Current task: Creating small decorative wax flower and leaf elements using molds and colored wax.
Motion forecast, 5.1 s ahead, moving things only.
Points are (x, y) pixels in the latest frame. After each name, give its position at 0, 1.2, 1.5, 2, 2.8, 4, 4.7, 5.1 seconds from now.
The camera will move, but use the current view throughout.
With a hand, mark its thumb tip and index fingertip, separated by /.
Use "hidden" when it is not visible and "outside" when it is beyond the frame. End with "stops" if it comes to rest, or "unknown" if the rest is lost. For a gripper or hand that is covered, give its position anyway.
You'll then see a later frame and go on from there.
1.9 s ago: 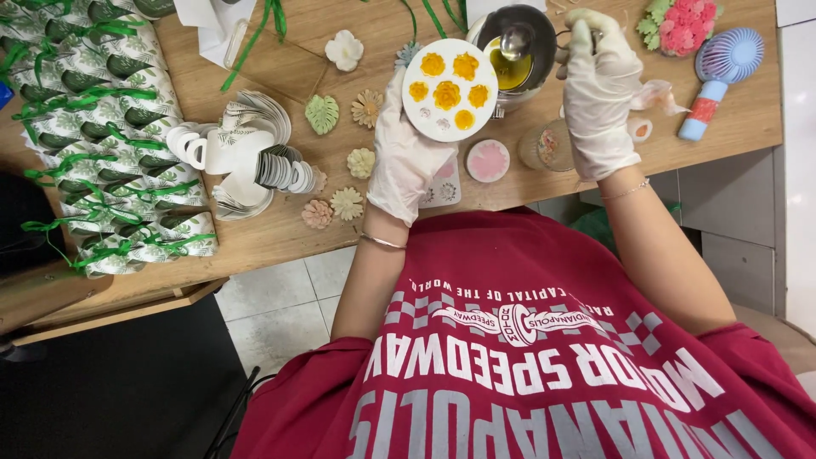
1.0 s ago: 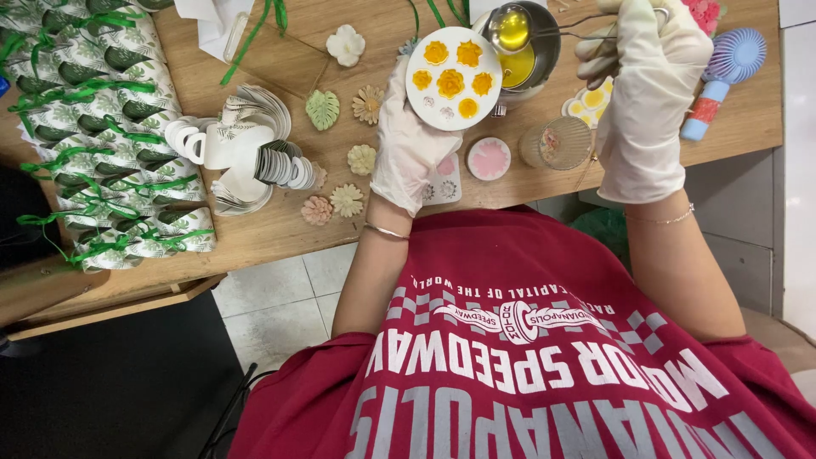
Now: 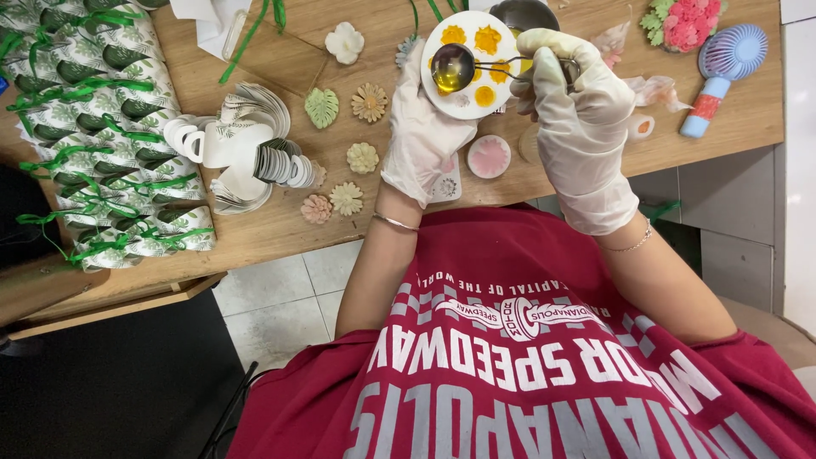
round white silicone flower mold: (469, 65) (461, 67) (463, 65) (468, 64) (471, 63) (447, 66) (468, 58) (467, 55)
metal spoon with wire handle: (477, 66) (556, 34) (517, 70) (492, 82) (494, 80) (544, 40) (495, 74) (491, 73)
left hand: (424, 50)/(461, 30) (412, 46)/(451, 29) (414, 43)/(457, 25) (415, 39)/(461, 26) (421, 43)/(463, 27) (400, 52)/(435, 31) (464, 64)/(466, 30) (420, 39)/(457, 22)
right hand: (540, 54)/(526, 43) (673, 13)/(635, 30) (622, 44)/(599, 44) (566, 85)/(551, 71) (549, 117)/(546, 112) (622, 21)/(603, 26) (573, 63)/(555, 58) (551, 92)/(543, 78)

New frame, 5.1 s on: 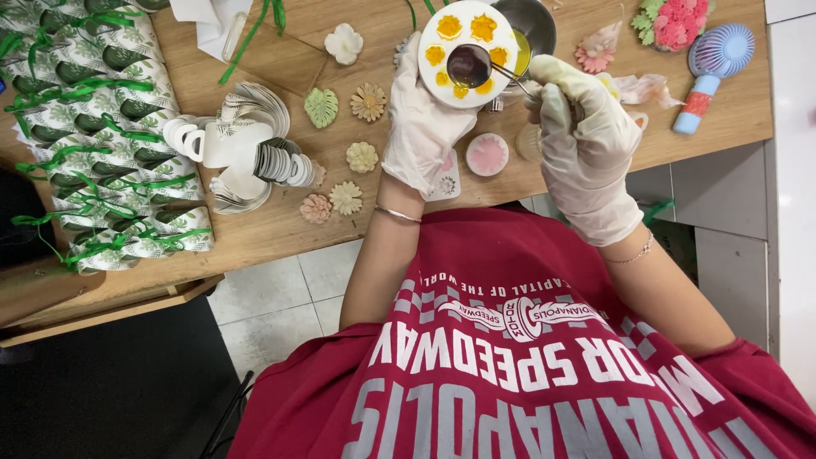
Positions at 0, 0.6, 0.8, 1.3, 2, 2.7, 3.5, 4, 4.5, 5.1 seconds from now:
round white silicone flower mold: (467, 54) (467, 56) (465, 58) (449, 67) (477, 69) (499, 83) outside outside outside outside
metal spoon with wire handle: (492, 68) (498, 66) (503, 63) (532, 58) hidden hidden hidden (611, 56) stops
left hand: (420, 37)/(456, 21) (483, 77)/(454, 29) (414, 37)/(452, 22) (445, 72)/(433, 42) (497, 97)/(480, 41) (450, 58)/(490, 42) outside outside outside outside
right hand: (551, 86)/(544, 72) (547, 102)/(548, 83) (580, 88)/(572, 66) (580, 38)/(570, 36) (500, 145)/outside (518, 145)/(478, 2) outside outside outside outside

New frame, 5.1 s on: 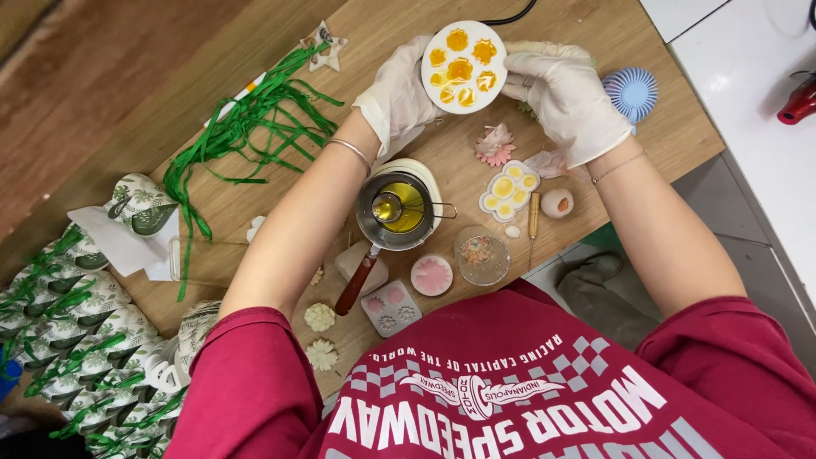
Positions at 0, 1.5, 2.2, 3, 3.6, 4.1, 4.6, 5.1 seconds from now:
left hand: (430, 35)/(456, 40) (433, 44)/(448, 52) (424, 27)/(439, 44) (425, 23)/(433, 40) (428, 23)/(432, 41) stops
right hand: (517, 56)/(507, 48) (499, 76)/(498, 69) (496, 74)/(495, 67) (494, 73)/(495, 67) stops

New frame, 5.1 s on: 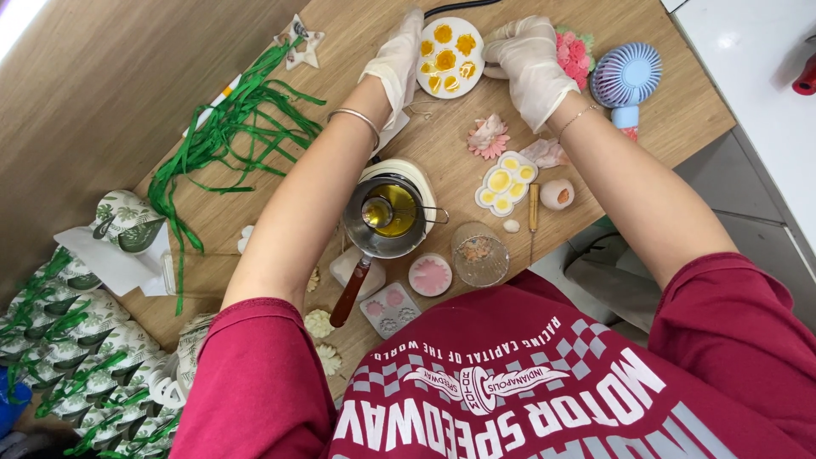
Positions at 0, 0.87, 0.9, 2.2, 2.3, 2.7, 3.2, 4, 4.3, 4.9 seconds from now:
round white silicone flower mold: (449, 57) (447, 58) (447, 58) (473, 32) stops
left hand: (416, 9)/(416, 24) (415, 9)/(413, 24) (415, 8)/(410, 23) (665, 400)/(647, 394) (678, 386)/(654, 377) (710, 302)/(685, 301) outside outside (789, 86)/(746, 96) outside/(814, 80)
right hand: (481, 53)/(485, 41) (480, 49)/(479, 42) (481, 48)/(480, 41) (707, 182)/(648, 130) (704, 179)/(638, 145) (771, 153)/(707, 135) outside outside outside outside

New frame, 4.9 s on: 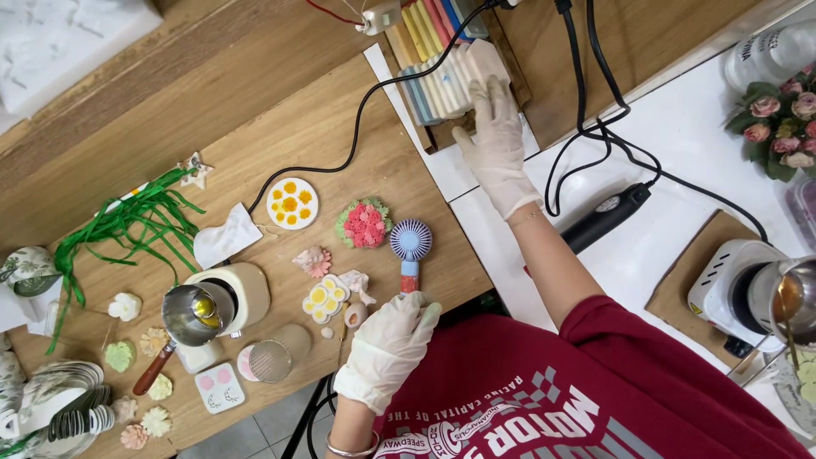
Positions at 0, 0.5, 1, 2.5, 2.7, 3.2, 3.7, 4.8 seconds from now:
white paper tissue: (227, 237) (227, 237) (227, 237) (288, 176) (286, 175) (290, 174) (291, 172) (264, 160)
pale pink hexagonal wax tablet: (486, 65) (485, 70) (501, 67) (504, 59) stops
left hand: (434, 312)/(427, 312) (437, 309)/(428, 303) (436, 311)/(429, 307) (272, 189)/(267, 187) (273, 187)/(269, 184) (284, 201)/(274, 195) (282, 197)/(276, 192) (268, 195)/(271, 193)
right hand: (458, 131)/(475, 82) (470, 120)/(462, 86) (493, 110)/(508, 72) (497, 244)/(492, 236) (495, 247)/(491, 239) (493, 248)/(490, 239) (496, 248)/(493, 241) (481, 243)/(480, 232)

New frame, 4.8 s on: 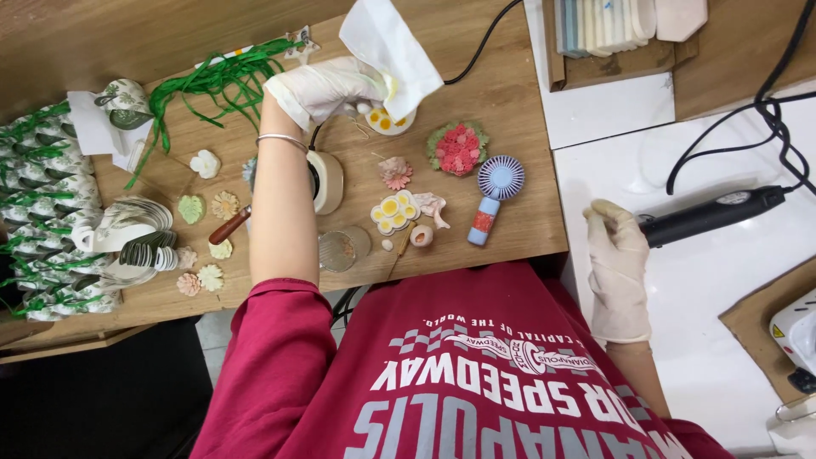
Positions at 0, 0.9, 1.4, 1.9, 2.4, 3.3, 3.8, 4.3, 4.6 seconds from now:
white paper tissue: (389, 54) (553, 143) (575, 143) stops
white rounded wax tablet: (644, 18) (644, 18) (644, 18) (644, 18) (644, 18) (644, 18) outside outside (649, 2)
left hand: (381, 95)/(384, 94) (447, 208)/(455, 222) (503, 181)/(496, 159) (569, 192)/(570, 174) (559, 203)/(557, 181) (577, 157)/(593, 155) (503, 214)/(514, 210) (454, 217)/(466, 210) (458, 216)/(469, 209)
right hand: (591, 216)/(593, 203) (590, 144)/(618, 124) (642, 197)/(621, 186) (756, 270)/(744, 245) (799, 303)/(810, 272) (564, 226)/(556, 236) (653, 41)/(669, 16) (650, 13)/outside (669, 14)/(674, 1)

